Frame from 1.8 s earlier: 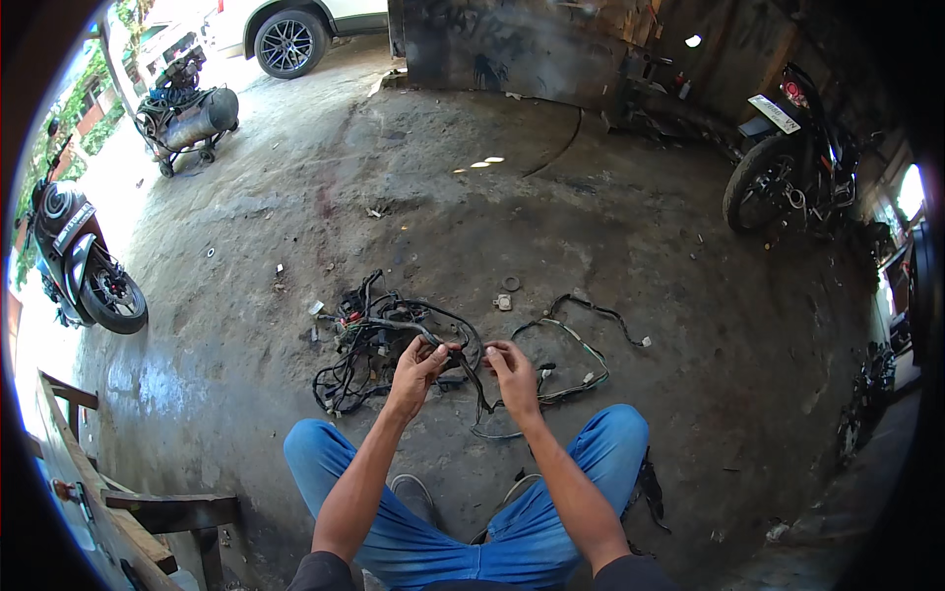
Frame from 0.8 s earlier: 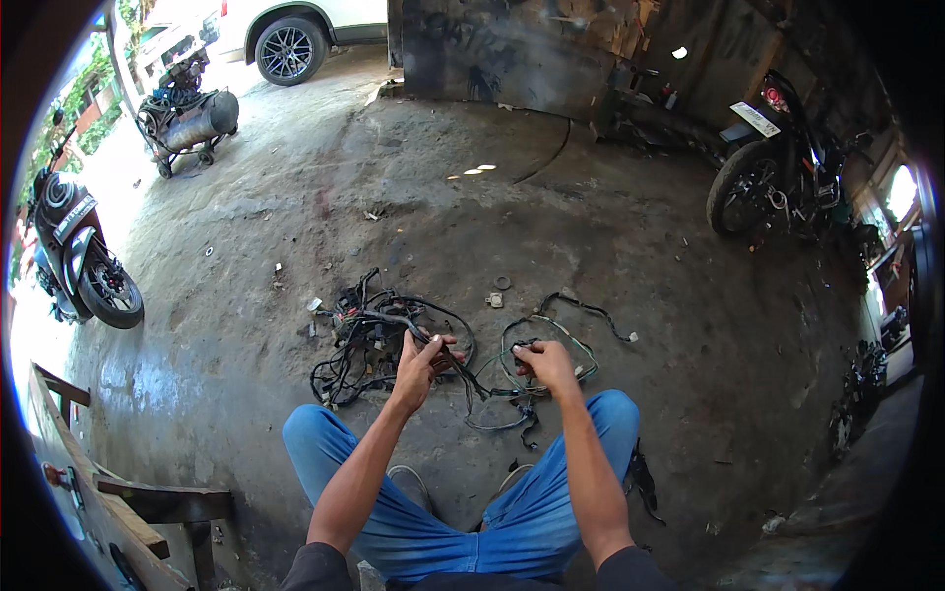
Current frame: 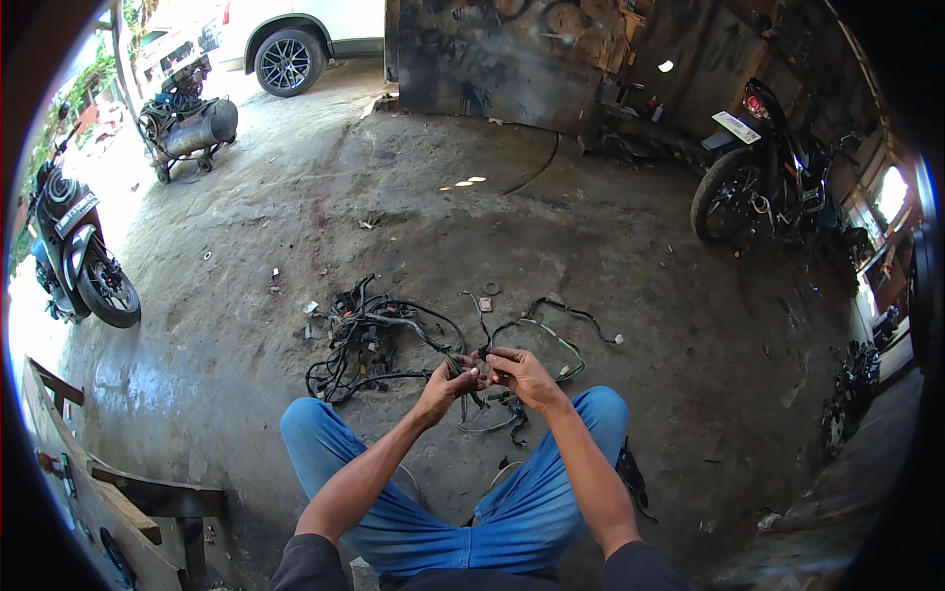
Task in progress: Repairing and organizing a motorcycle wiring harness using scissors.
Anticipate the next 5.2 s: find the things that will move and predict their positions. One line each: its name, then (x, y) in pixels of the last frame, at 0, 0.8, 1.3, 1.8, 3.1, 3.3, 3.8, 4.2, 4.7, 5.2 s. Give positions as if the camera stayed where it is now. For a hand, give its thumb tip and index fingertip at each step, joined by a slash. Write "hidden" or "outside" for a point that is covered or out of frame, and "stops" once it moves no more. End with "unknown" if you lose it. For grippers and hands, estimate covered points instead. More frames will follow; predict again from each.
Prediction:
large motorcycle wiring harness: (447, 355) (435, 362) (425, 356) (413, 347) (411, 331) (421, 333) (447, 312) (445, 308) (446, 312) (448, 323)
left hand: (473, 371)/(472, 362) (460, 357)/(469, 361) (441, 352)/(440, 359) (427, 335)/(430, 341) (336, 308)/(353, 296) (330, 307)/(347, 293) (355, 305)/(367, 290) (375, 307)/(388, 293) stops
right hand: (490, 358)/(481, 357) (470, 372)/(467, 376) (471, 383)/(467, 379) (728, 362)/(717, 361) (506, 341)/(517, 340) (550, 321)/(568, 323) (624, 281)/(641, 271) (672, 242)/(667, 233) (676, 263)/(674, 257) (668, 289)/(662, 279)

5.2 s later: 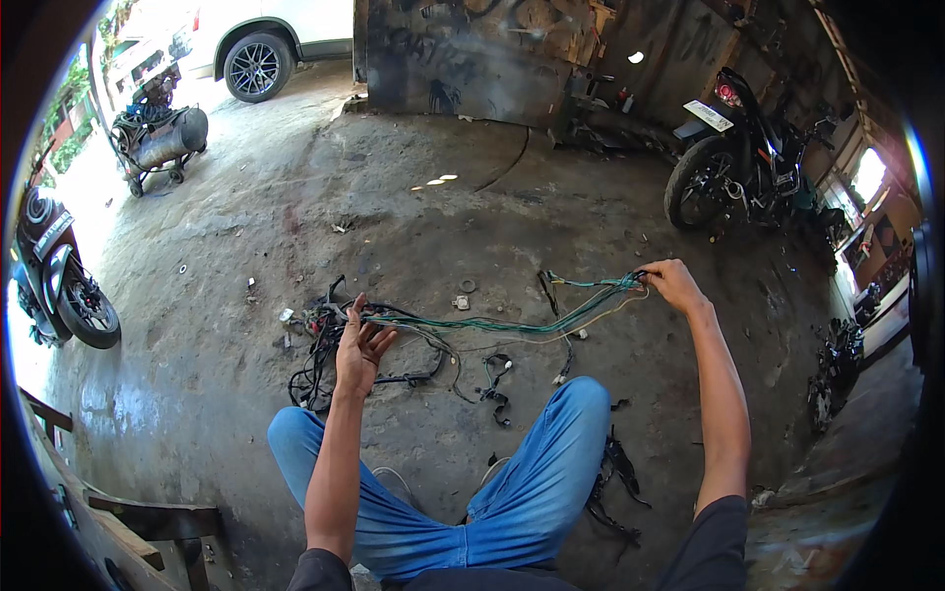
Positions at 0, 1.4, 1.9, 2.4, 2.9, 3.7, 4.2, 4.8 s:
large motorcycle wiring harness: (428, 324) (404, 358) (409, 368) (394, 356) (400, 343) (364, 354) (395, 339) (401, 342)
left hand: (348, 311)/(363, 296) (364, 324)/(380, 324) (371, 342)/(374, 349) (371, 344)/(374, 348) (380, 335)/(386, 340) (416, 366)/(410, 363) (369, 349)/(369, 348) (426, 362)/(430, 351)
right hand: (647, 278)/(641, 269) (672, 281)/(667, 276) (548, 358)/(546, 337) (548, 353)/(549, 350) (624, 332)/(625, 322) (427, 397)/(419, 384) (444, 355)/(444, 359) (442, 359)/(437, 373)

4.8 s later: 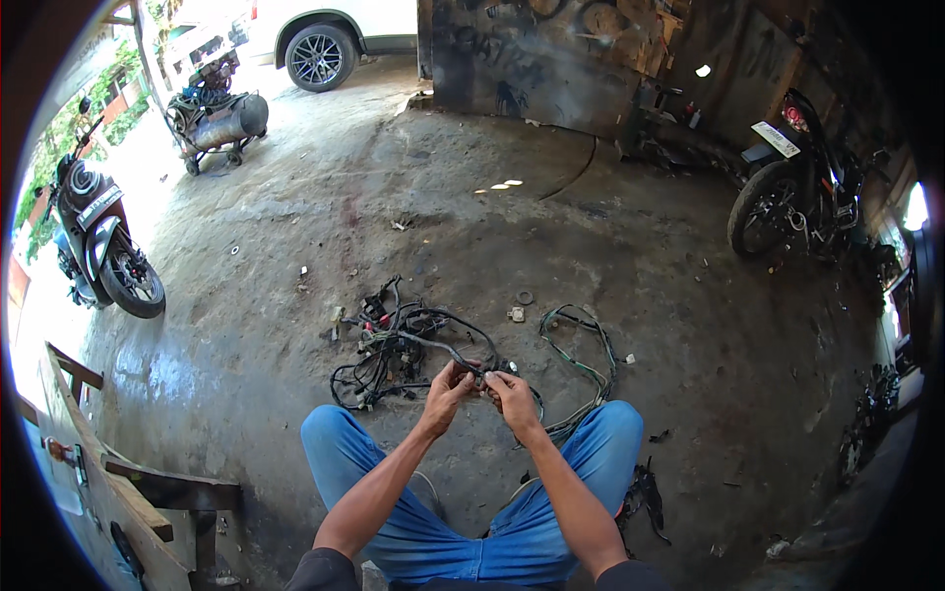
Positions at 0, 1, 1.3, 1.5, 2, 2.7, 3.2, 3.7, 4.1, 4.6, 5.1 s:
large motorcycle wiring harness: (450, 352) (451, 354) (419, 338) (406, 264) (449, 265) (391, 291) (481, 324) (479, 346) (472, 344) (484, 345) (501, 343)
short black cable with relay and red terminal: hidden hidden hidden hidden (389, 324) (311, 290) (319, 344) (185, 232) (180, 265) (227, 308) (292, 391)
left hand: (474, 375)/(479, 364) (474, 382)/(479, 383) (418, 263)/(429, 268) (389, 279)/(394, 282) (431, 319)/(426, 299) (311, 171)/(292, 177) (277, 341)/(288, 320) (142, 244)/(137, 247) (118, 265)/(134, 269) (172, 327)/(192, 328) (278, 436)/(278, 434)
right hand: (490, 374)/(483, 387) (484, 371)/(490, 369) (438, 233)/(447, 234) (433, 115)/(454, 119) (561, 122)/(581, 135) (550, 274)/(544, 291) (681, 271)/(666, 285) (672, 281)/(662, 298) (634, 289)/(634, 295) (631, 296)/(635, 293) (631, 302)/(642, 299)

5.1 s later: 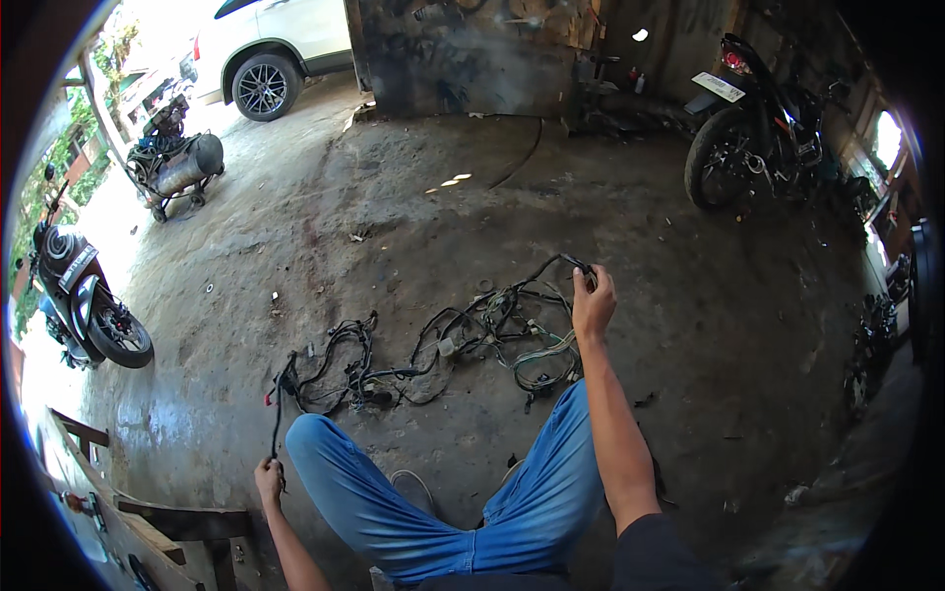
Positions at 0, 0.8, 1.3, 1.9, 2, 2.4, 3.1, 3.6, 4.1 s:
large motorcycle wiring harness: (455, 332) (438, 295) (392, 255) (410, 357) (411, 357) (416, 361) (419, 366) (427, 377) (414, 368)
short black cable with relay and red terminal: (278, 414) (291, 391) stops
left hand: (272, 459)/(273, 457) (431, 312)/(434, 309) (339, 254)/(343, 239) (425, 365)/(439, 356) (431, 371)/(442, 359) (449, 377)/(451, 375) (433, 378)/(440, 381) (398, 347)/(410, 354) (443, 385)/(439, 363)
right hand: (577, 271)/(589, 266) (545, 255)/(552, 238) (530, 298)/(527, 309) (455, 376)/(457, 371) (456, 376)/(458, 369) (459, 380)/(461, 371) (457, 370)/(459, 364) (451, 388)/(450, 378) (448, 385)/(436, 368)

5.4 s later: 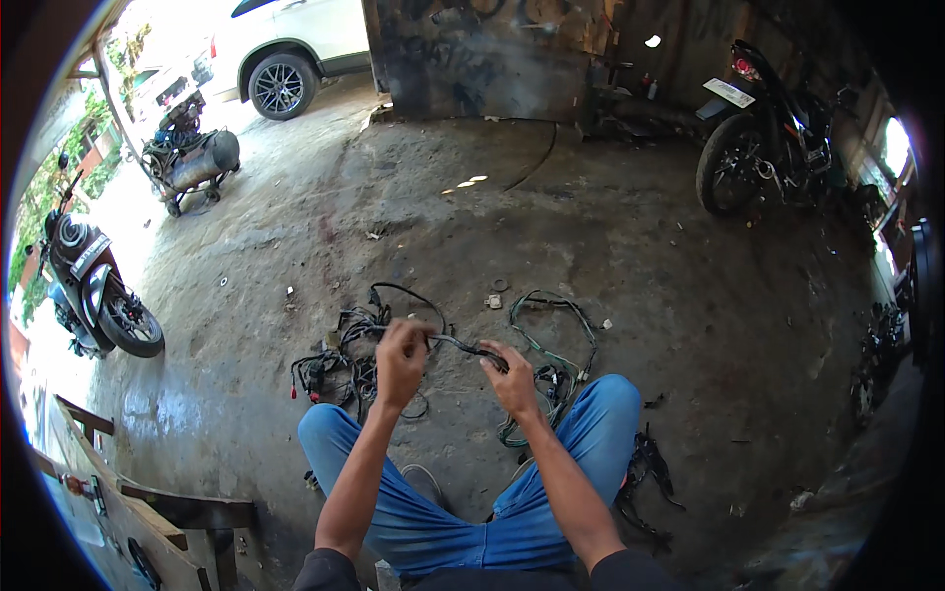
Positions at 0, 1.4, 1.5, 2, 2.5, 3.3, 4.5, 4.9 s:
large motorcycle wiring harness: (450, 341) (433, 353) (431, 357) (378, 273) (414, 259) (435, 325) (453, 357) (451, 353)
left hand: (419, 338)/(427, 329) (380, 341)/(400, 337) (372, 338)/(384, 333) (314, 209)/(315, 193) (412, 213)/(408, 195) (431, 317)/(449, 320) (454, 360)/(463, 363) (455, 358)/(461, 361)
right hand: (487, 356)/(489, 345) (488, 367)/(491, 366) (485, 370)/(488, 369) (477, 321)/(476, 322) (462, 276)/(468, 272) (552, 340)/(549, 339) (703, 352)/(617, 275) unknown

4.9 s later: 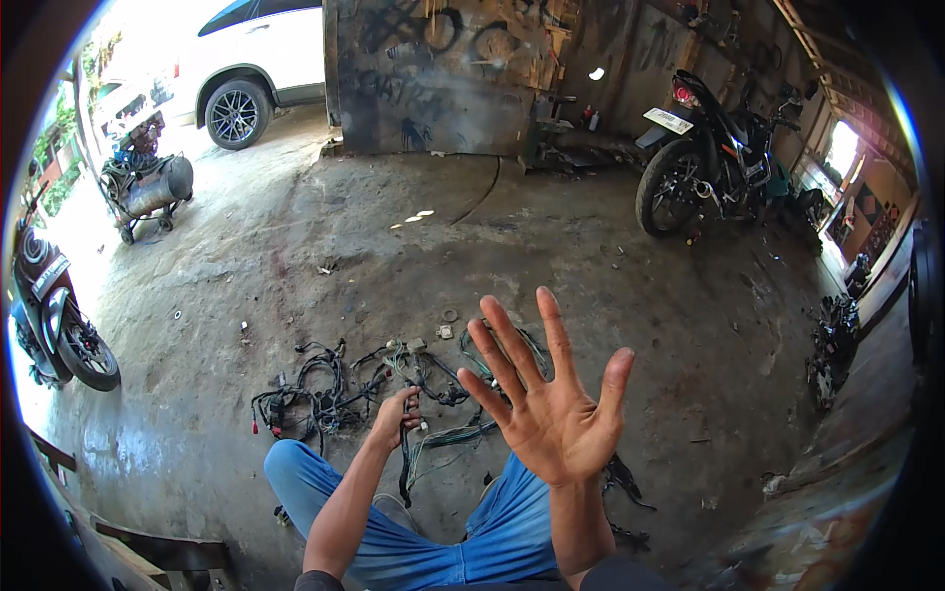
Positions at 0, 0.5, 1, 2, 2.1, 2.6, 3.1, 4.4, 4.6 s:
large motorcycle wiring harness: (409, 384) (411, 397) (402, 377) (377, 388) (386, 384) (411, 352) (407, 346) (384, 400) (387, 402)
orange-handled scissors: hidden (595, 476) (606, 480) (616, 484) (645, 446) (487, 391) (476, 382) (453, 399) (452, 407)
left hand: (412, 389)/(419, 391) (400, 397)/(407, 401) (387, 379)/(405, 380) (332, 309)/(345, 289) (324, 309)/(338, 293) (334, 321)/(341, 326) (375, 349)/(364, 324) (412, 404)/(416, 412) (406, 402)/(413, 407)

